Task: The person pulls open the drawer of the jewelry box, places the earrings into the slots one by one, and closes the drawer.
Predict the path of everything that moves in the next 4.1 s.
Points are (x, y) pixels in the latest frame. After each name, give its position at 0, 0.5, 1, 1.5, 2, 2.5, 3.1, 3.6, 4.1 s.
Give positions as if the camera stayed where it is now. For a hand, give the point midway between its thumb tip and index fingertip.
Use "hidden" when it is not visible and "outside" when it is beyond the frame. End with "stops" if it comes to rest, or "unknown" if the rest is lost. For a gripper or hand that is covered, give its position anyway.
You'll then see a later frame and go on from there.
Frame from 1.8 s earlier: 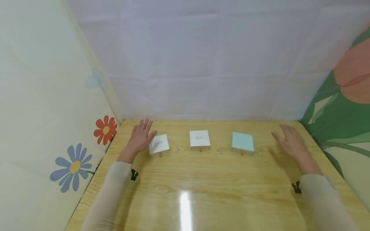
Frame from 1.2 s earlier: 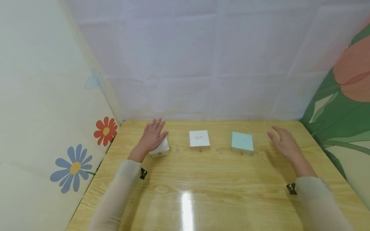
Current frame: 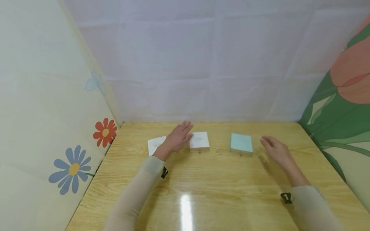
right hand: (268, 138) (263, 143) (259, 150) (253, 156) (248, 160) (245, 159) (243, 158) stops

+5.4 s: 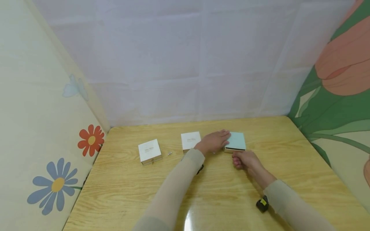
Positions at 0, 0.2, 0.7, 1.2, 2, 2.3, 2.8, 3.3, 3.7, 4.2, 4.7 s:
right hand: (235, 157) (236, 157) (236, 159) (236, 159) (236, 162) (236, 163) (237, 164) (237, 166) stops

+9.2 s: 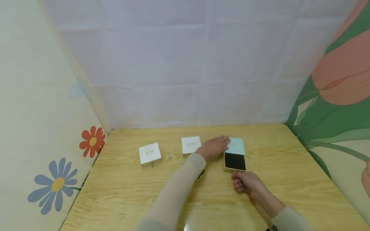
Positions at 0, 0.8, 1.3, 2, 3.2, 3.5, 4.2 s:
right hand: (236, 178) (240, 172) (251, 159) (258, 158) stops

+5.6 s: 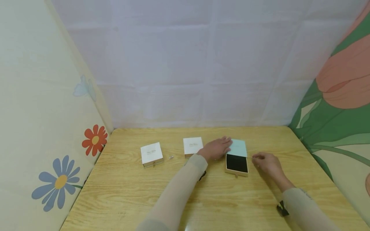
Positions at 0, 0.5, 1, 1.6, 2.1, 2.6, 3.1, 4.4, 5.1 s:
small silver earring: (253, 158) (253, 156) (252, 155) (251, 156) (248, 157) (246, 160) (243, 163) (241, 166) (241, 166)
right hand: (259, 160) (258, 157) (257, 157) (255, 159) (252, 158) (248, 160) (246, 163) (244, 167) (244, 168)

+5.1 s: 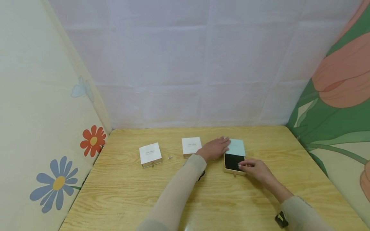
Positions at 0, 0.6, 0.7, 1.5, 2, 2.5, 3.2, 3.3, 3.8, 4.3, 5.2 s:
right hand: (243, 168) (243, 168) (243, 168) (242, 167) (243, 168) (243, 168) (247, 162) (249, 161) (260, 157) (265, 156) (261, 163)

